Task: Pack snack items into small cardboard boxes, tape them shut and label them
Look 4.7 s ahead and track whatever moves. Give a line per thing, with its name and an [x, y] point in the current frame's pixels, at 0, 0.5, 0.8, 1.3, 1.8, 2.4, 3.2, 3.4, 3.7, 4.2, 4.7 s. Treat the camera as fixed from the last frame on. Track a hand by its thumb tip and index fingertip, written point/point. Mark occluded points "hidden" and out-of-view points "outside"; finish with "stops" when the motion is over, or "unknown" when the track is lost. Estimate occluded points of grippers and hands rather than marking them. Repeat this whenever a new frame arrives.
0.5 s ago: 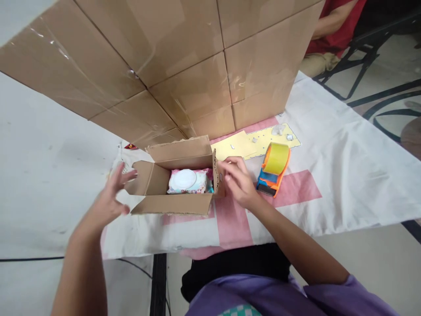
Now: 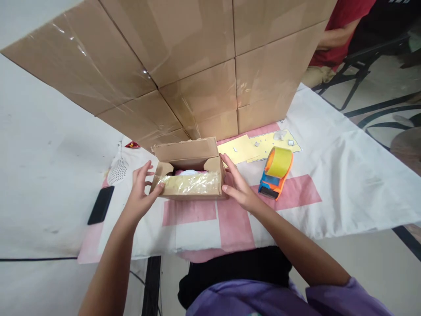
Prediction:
orange and blue tape dispenser with yellow roll: [276, 173] [276, 173] [276, 173] [276, 173] [263, 173] [244, 183] [248, 182] [249, 182] [248, 183] [251, 179] [253, 178]
left hand: [162, 182]/[149, 161] [175, 176]/[185, 146] [196, 194]/[195, 171] [202, 196]/[196, 172] [207, 199]/[203, 182] [249, 214]/[246, 200] [247, 213]/[253, 210] [245, 213]/[252, 214] [243, 216]/[251, 216] [253, 221]/[245, 222] [255, 215]/[250, 214]
right hand: [221, 186]/[222, 157] [219, 190]/[224, 154] [220, 188]/[224, 154] [279, 165]/[295, 158] [256, 172]/[254, 169] [245, 169]/[239, 175] [254, 160]/[246, 173] [255, 159]/[245, 172] [253, 161]/[248, 173] [261, 160]/[250, 169] [262, 163]/[250, 169]

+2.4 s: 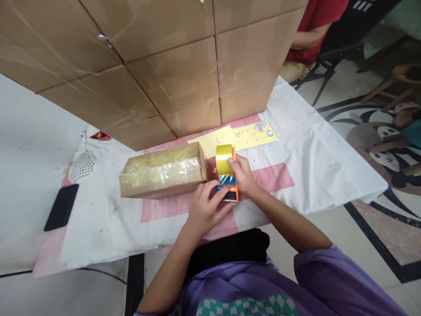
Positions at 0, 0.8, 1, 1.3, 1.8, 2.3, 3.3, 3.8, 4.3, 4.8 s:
orange and blue tape dispenser with yellow roll: [226, 172] [231, 171] [232, 171] [232, 172] [235, 168] [236, 167] [234, 168] [249, 156] [245, 157] [241, 159]
left hand: [231, 201]/[228, 188] [229, 201]/[235, 197] [227, 201]/[234, 201] [225, 204]/[232, 203] [234, 207]/[226, 209] [236, 201]/[232, 201] [236, 213]/[234, 225] [229, 200]/[231, 205] [240, 178]/[235, 171] [238, 174]/[236, 181]
right hand: [227, 157]/[221, 164] [235, 148]/[228, 162] [236, 147]/[227, 161] [235, 149]/[230, 162] [242, 148]/[232, 158] [243, 151]/[231, 158] [245, 151]/[229, 163] [269, 138]/[246, 144] unknown

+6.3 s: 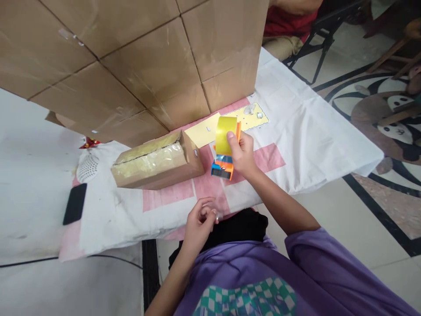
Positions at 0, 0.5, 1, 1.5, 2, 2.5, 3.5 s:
small cardboard box: [158, 162] [158, 162] [158, 162] [158, 162] [158, 162] [158, 162] [167, 160]
orange and blue tape dispenser with yellow roll: [226, 147] [221, 180] [271, 156] [246, 147] stops
strip of clear tape: [217, 213] [179, 219] [138, 225] [138, 203] [147, 216] [78, 175] hidden
left hand: [217, 208]/[215, 201] [214, 223]/[214, 225] [132, 217]/[133, 215] [138, 207]/[143, 206] [153, 217]/[159, 213] [128, 222]/[140, 219] [147, 189]/[132, 180]
right hand: [229, 131]/[229, 145] [229, 157]/[219, 171] [283, 151]/[280, 167] [217, 150]/[226, 141] [132, 217]/[138, 223] [78, 174]/[95, 174] [187, 121]/[190, 119]

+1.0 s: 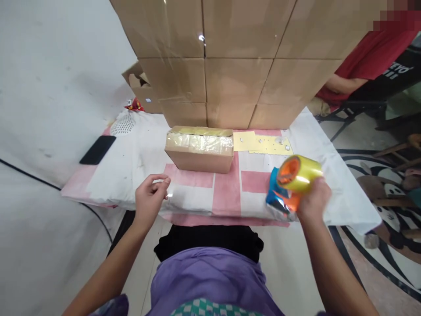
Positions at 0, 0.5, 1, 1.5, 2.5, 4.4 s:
orange and blue tape dispenser with yellow roll: [291, 183] [267, 168] stops
strip of clear tape: [167, 189] [178, 170] [191, 181] [164, 126] hidden hidden
left hand: [167, 179]/[165, 179] [178, 173]/[179, 175] [189, 186]/[190, 186] [157, 183]/[162, 186] [177, 165]/[170, 151] [179, 168]/[160, 153]
right hand: [320, 175]/[308, 189] [266, 156]/[274, 152] [193, 174]/[194, 182] [166, 126]/[175, 131] [230, 127]/[233, 126] [283, 137]/[285, 137]

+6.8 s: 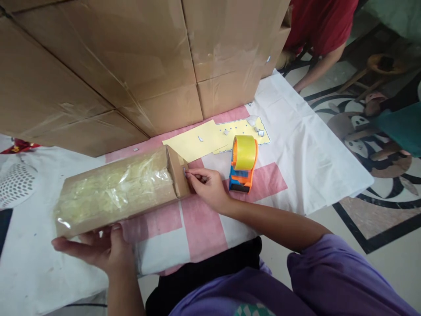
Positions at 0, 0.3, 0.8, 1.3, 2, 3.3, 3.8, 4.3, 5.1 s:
small cardboard box: [122, 191] [122, 191] [122, 189] [122, 190] [125, 188] [113, 216] [162, 203] [346, 82] [297, 78]
small white label sticker: [185, 171] [183, 170] [183, 169] [183, 171] [182, 170] hidden hidden hidden [297, 99]
left hand: [125, 221]/[48, 235] [124, 221]/[57, 245] [127, 222]/[59, 239] [141, 212]/[73, 228] [136, 212]/[76, 226] unknown
right hand: [186, 176]/[181, 174] [188, 179]/[180, 171] [191, 177]/[182, 171] [188, 176]/[180, 173] [184, 170]/[181, 167] [171, 238]/[153, 170] [229, 229]/[225, 175] outside [290, 134]/[291, 129]

